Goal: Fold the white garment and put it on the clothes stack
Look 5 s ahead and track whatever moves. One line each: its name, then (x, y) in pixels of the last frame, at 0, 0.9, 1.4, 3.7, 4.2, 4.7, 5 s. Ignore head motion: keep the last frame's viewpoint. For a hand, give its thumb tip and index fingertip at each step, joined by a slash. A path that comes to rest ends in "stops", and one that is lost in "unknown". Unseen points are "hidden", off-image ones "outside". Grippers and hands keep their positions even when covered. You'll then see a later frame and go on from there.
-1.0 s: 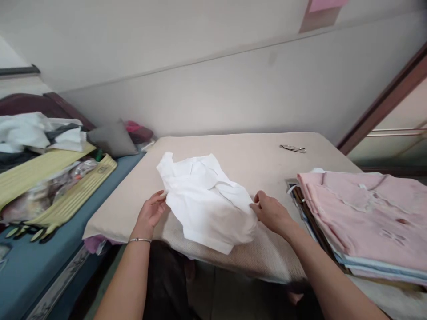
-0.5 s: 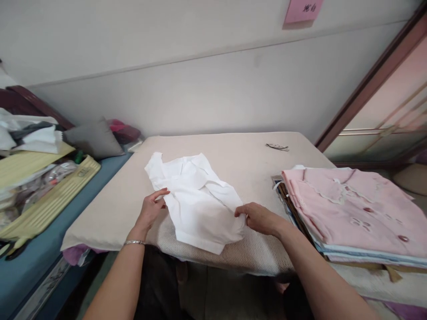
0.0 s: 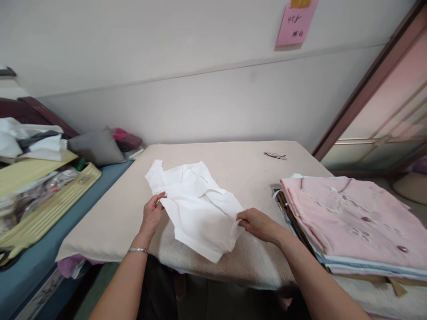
white long-sleeved shirt: (197, 208) (195, 203) (196, 205) (170, 59) (205, 176) (206, 197) (205, 208)
left hand: (164, 201)/(166, 197) (163, 204)/(167, 196) (164, 202)/(167, 196) (38, 20)/(68, 64) (160, 198)/(165, 199) (157, 226)/(161, 229) (163, 222)/(163, 227)
right hand: (243, 223)/(237, 228) (239, 209)/(242, 216) (247, 221)/(231, 218) outside (261, 190)/(258, 192) (272, 215)/(264, 217) (270, 225)/(262, 226)

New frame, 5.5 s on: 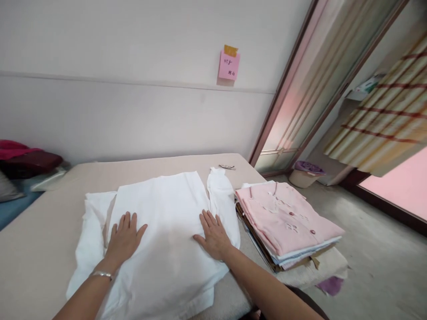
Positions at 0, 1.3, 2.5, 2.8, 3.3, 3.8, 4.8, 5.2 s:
white long-sleeved shirt: (163, 236) (166, 242) (174, 241) (174, 241) (180, 224) (177, 224) (175, 222) (175, 229)
left hand: (142, 227)/(133, 215) (66, 245)/(67, 247) (114, 307)/(128, 296) (124, 308)/(135, 299) (137, 311)/(141, 304) (139, 309)/(144, 301) (142, 303)/(151, 300) outside/(144, 310)
right hand: (194, 234)/(199, 214) (196, 235)/(198, 216) (192, 201)/(197, 192) (203, 200)/(205, 194) (138, 207)/(143, 206) unknown

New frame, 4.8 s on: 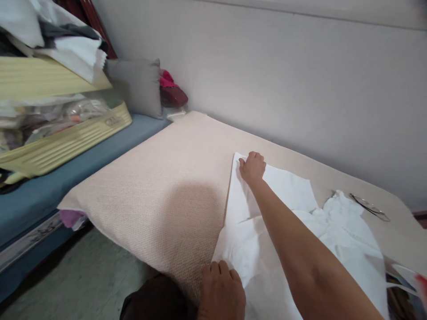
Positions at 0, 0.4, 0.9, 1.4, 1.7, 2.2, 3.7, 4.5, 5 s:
white long-sleeved shirt: (288, 233) (288, 243) (287, 258) (285, 256) (286, 256) (290, 247) (293, 250) (293, 251) (283, 251)
left hand: (227, 278)/(230, 279) (224, 294)/(227, 286) (224, 273)/(233, 272) (226, 276)/(233, 270) (241, 292)/(242, 269) (235, 297)/(236, 281) (220, 234)/(225, 231) (223, 237)/(229, 231) (262, 201)/(258, 187)
right hand: (241, 160)/(248, 155) (228, 163)/(231, 163) unknown

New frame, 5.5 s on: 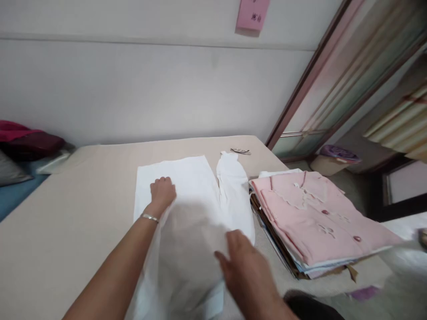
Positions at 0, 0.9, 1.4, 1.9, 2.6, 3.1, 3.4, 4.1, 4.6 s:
white long-sleeved shirt: (190, 222) (182, 222) (182, 222) (180, 225) (175, 231) (176, 232) (173, 231) (171, 234) (171, 235)
left hand: (173, 185)/(171, 183) (194, 172)/(189, 170) (208, 172)/(206, 170) (227, 173)/(225, 172) (151, 207)/(144, 202) (135, 209)/(129, 205) (136, 210)/(130, 206) (125, 211)/(122, 208) (120, 202)/(118, 195)
right hand: (218, 255)/(221, 247) (226, 260)/(216, 252) (223, 274)/(206, 257) (231, 275)/(217, 255) (234, 269)/(231, 261) (238, 281)/(237, 273) (224, 256)/(233, 263) (184, 289)/(181, 243) (163, 260)/(166, 224)

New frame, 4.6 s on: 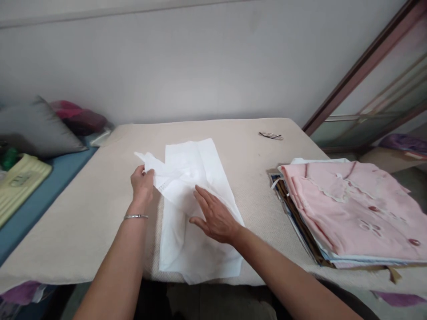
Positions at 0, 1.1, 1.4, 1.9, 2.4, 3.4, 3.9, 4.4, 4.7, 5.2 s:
left hand: (154, 171)/(152, 166) (168, 149)/(165, 145) (197, 146)/(194, 146) (191, 155)/(187, 151) (204, 151)/(207, 148) (219, 173)/(214, 162) (226, 241)/(238, 231) (227, 247)/(230, 251) (226, 249)/(230, 253) (193, 213)/(206, 201)
right hand: (191, 221)/(193, 194) (203, 218)/(198, 201) (222, 212)/(218, 207) (228, 221)/(224, 218) (228, 229)/(223, 219) (245, 194)/(241, 198) (244, 197)/(242, 201) (244, 199)/(242, 201) (235, 218)/(232, 220) (215, 240)/(217, 228)

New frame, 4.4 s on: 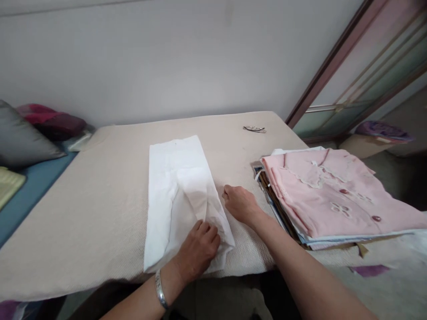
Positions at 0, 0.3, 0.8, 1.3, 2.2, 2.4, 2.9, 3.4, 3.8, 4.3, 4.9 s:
white long-sleeved shirt: (184, 201) (182, 200) (183, 201) (182, 201) (182, 200) (181, 200) (182, 200) (182, 201) (180, 202) (181, 202) (176, 216)
left hand: (211, 242)/(214, 245) (211, 244)/(214, 247) (178, 212)/(191, 199) (189, 205)/(194, 196) (222, 243)/(222, 245) (220, 251)/(221, 246) (220, 255)/(224, 246) (227, 273)/(229, 241) (204, 229)/(207, 231) (174, 202)/(178, 195) (122, 291)/(140, 279)
right hand: (227, 193)/(226, 196) (219, 212)/(217, 215) (199, 236)/(202, 225) (208, 212)/(200, 208) (214, 206)/(212, 213) (213, 209)/(211, 215) (202, 210)/(204, 206) (199, 207)/(201, 202) (199, 206)/(191, 196) (229, 208)/(224, 201) (221, 250)/(220, 254)

